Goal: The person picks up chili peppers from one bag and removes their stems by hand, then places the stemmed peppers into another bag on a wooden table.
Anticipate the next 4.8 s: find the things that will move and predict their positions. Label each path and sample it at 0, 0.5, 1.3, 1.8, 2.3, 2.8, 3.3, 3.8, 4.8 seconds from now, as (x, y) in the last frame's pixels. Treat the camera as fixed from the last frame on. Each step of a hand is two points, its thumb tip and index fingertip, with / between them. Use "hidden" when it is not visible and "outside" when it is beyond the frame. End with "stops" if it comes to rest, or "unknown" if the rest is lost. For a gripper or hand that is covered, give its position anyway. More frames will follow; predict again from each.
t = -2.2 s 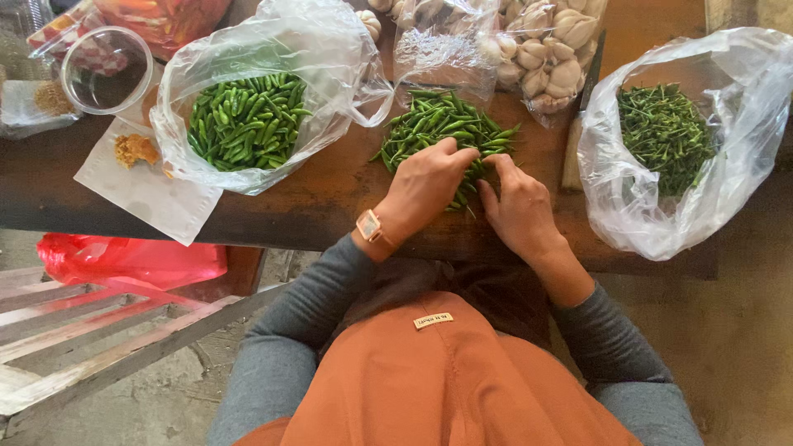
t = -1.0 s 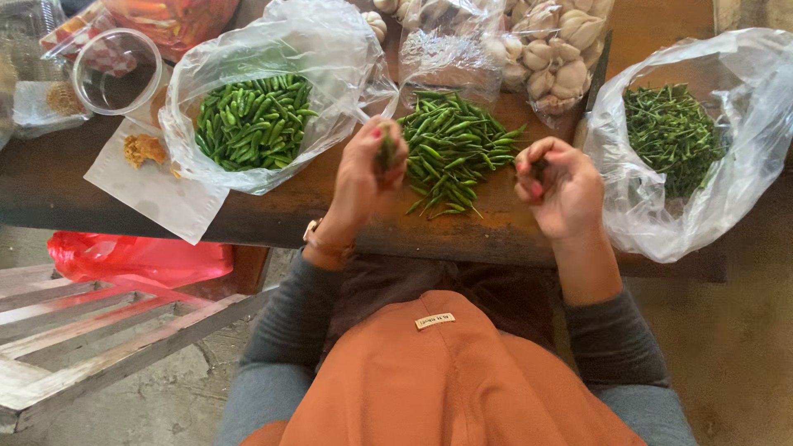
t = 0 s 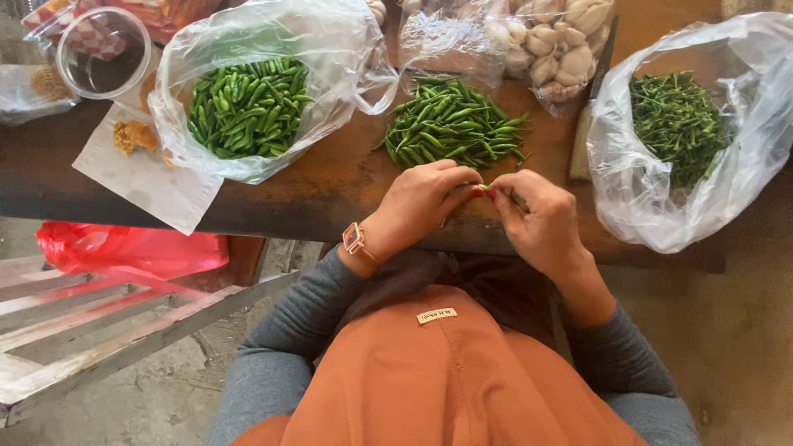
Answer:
green chili pepper: (478, 188) (300, 133) hidden hidden hidden hidden hidden hidden hidden
green chili pepper: hidden hidden hidden hidden hidden hidden (434, 210) (418, 187) hidden
left hand: (476, 192)/(475, 182) (286, 107)/(304, 125) (421, 200)/(417, 186) (414, 192)/(411, 183) (429, 201)/(433, 194) (370, 182)/(380, 168) (419, 206)/(420, 191) (423, 193)/(433, 202) (455, 207)/(458, 202)
right hand: (496, 190)/(496, 186) (716, 119)/(714, 121) (537, 176)/(532, 170) (495, 187)/(493, 167) (449, 203)/(456, 198) (464, 216)/(446, 205) (448, 216)/(442, 202) (497, 189)/(488, 180) (479, 206)/(476, 208)

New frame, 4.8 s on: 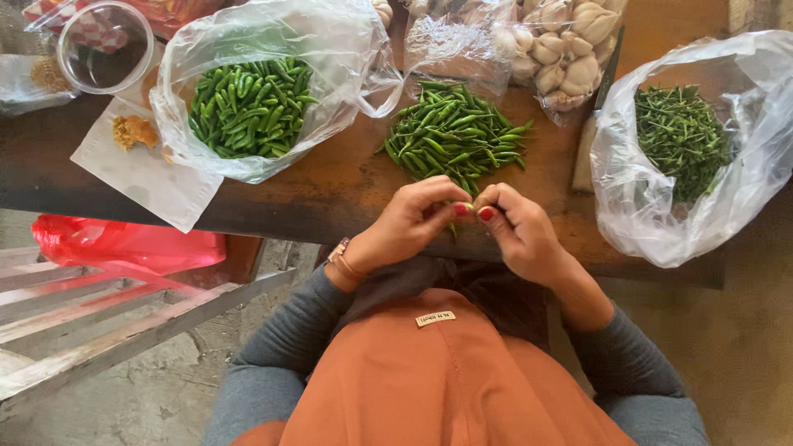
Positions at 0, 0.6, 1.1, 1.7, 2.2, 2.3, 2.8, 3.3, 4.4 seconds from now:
green chili pepper: (465, 207) (398, 201) hidden hidden hidden hidden hidden hidden hidden
green chili pepper: (452, 229) (440, 205) hidden hidden hidden hidden hidden hidden hidden
green chili pepper: hidden hidden hidden hidden hidden hidden (481, 141) (374, 144) hidden
left hand: (461, 213)/(464, 208) (425, 205)/(420, 210) (460, 236)/(453, 229) (273, 96)/(258, 71) (456, 162)/(457, 149) (461, 160)/(457, 153) (473, 151)/(469, 148) (366, 121)/(369, 125) (499, 129)/(501, 115)
right hand: (484, 213)/(481, 215) (451, 219)/(455, 215) (467, 213)/(467, 220) (699, 130)/(711, 109) (473, 162)/(471, 146) (478, 163)/(474, 151) (492, 145)/(493, 142) (516, 127)/(506, 115) (515, 128)/(515, 128)

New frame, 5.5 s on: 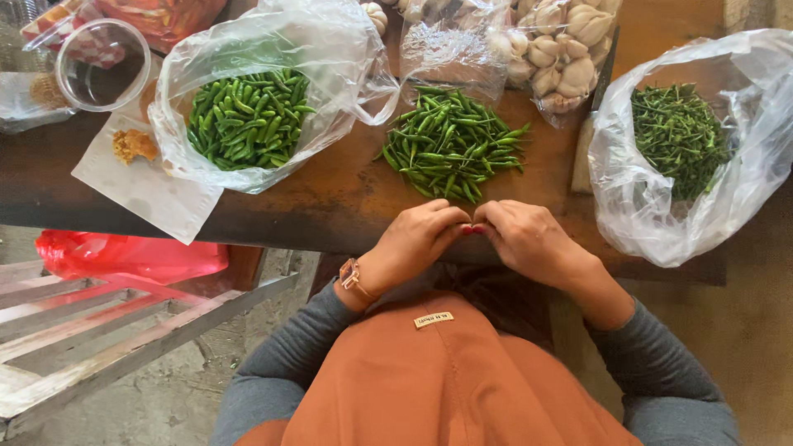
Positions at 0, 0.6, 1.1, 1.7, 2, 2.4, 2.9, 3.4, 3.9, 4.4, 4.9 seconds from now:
green chili pepper: hidden hidden hidden hidden (407, 103) (386, 75) hidden hidden hidden hidden hidden
green chili pepper: hidden hidden hidden hidden hidden hidden hidden (467, 126) (372, 76) hidden hidden
left hand: (462, 228)/(467, 218) (276, 112)/(279, 115) (431, 165)/(431, 148) (439, 151)/(437, 143) (407, 119)/(411, 105) (392, 85)/(396, 72) (426, 109)/(435, 86) (462, 135)/(459, 125) (359, 46)/(375, 66) (436, 105)/(436, 99) (475, 148)/(478, 124)
right hand: (483, 228)/(484, 219) (711, 140)/(703, 145) (456, 170)/(455, 156) (451, 152)/(455, 145) (484, 125)/(477, 104) (459, 142)/(442, 125) (458, 132)/(452, 119) (489, 107)/(483, 114) (530, 84)/(509, 77) (468, 158)/(464, 143) (479, 128)/(480, 125)

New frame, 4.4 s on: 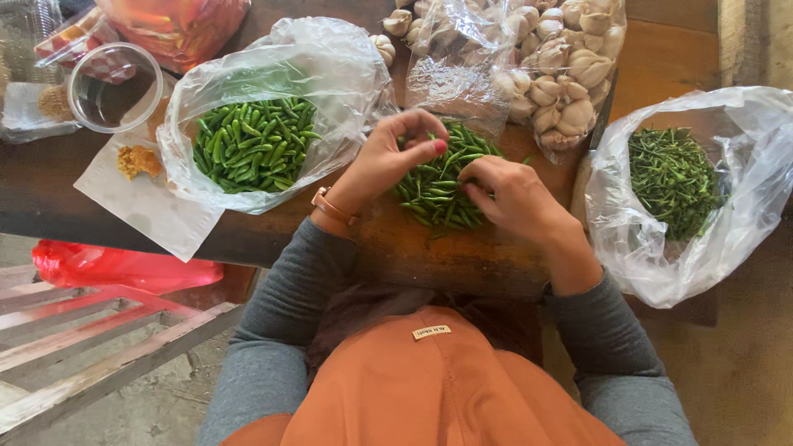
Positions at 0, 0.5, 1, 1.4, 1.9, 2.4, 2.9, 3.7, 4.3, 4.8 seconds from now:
green chili pepper: hidden hidden hidden hidden hidden hidden (471, 156) (494, 149) (497, 154) (496, 160)
left hand: (441, 142)/(441, 136) (477, 184)/(480, 162) (474, 160)/(478, 153) (475, 177)/(473, 164) (445, 153)/(451, 160) (268, 132)/(256, 125) (465, 162)/(467, 130) (489, 156)/(501, 144) (489, 163)/(492, 154) (486, 169)/(492, 159)
right hand: (469, 191)/(465, 178) (481, 164)/(482, 162) (493, 154)/(487, 156) (500, 148)/(493, 159) (538, 140)/(526, 144) (478, 172)/(486, 160) (480, 168)/(483, 160) (521, 140)/(521, 143) (538, 145)/(523, 147) (530, 144)/(524, 153)

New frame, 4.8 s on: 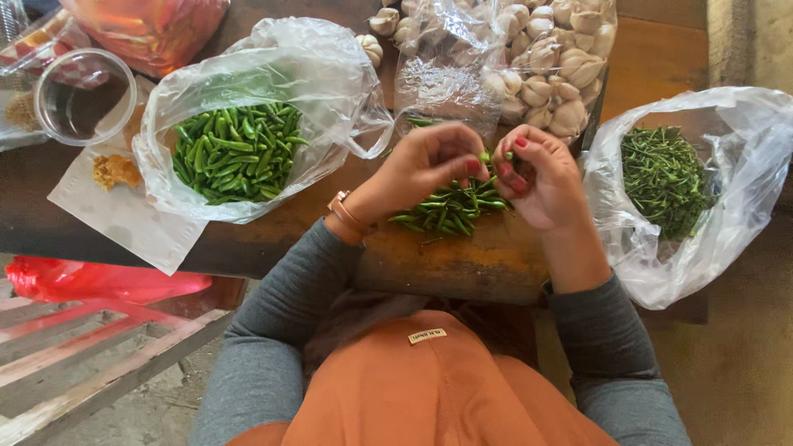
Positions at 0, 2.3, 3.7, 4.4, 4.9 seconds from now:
left hand: (474, 168)/(480, 157) outside (430, 81)/(439, 87) (481, 161)/(474, 154) (472, 137)/(469, 135)
right hand: (519, 142)/(512, 151) (498, 162)/(480, 153) (519, 139)/(507, 134) (489, 162)/(487, 155) (475, 181)/(477, 170)

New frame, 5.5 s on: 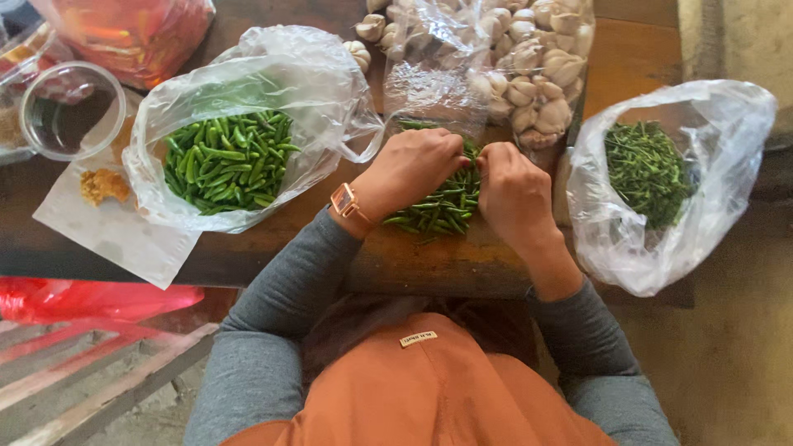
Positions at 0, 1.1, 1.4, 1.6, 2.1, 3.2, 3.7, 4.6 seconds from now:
green chili pepper: hidden hidden (480, 174) (478, 162) (460, 121) hidden hidden hidden
left hand: (465, 161)/(446, 157) (373, 148)/(371, 138) (469, 177)/(470, 157) (472, 179)/(472, 163) (458, 132)/(468, 135) (451, 123)/(448, 138) (463, 151)/(453, 159) (438, 119)/(445, 139)
right hand: (480, 166)/(485, 164) (515, 189)/(508, 173) (498, 182)/(497, 172) (494, 168)/(489, 161) (524, 157)/(518, 152) (519, 150)/(517, 154) (480, 177)/(476, 171) (530, 152)/(520, 158)

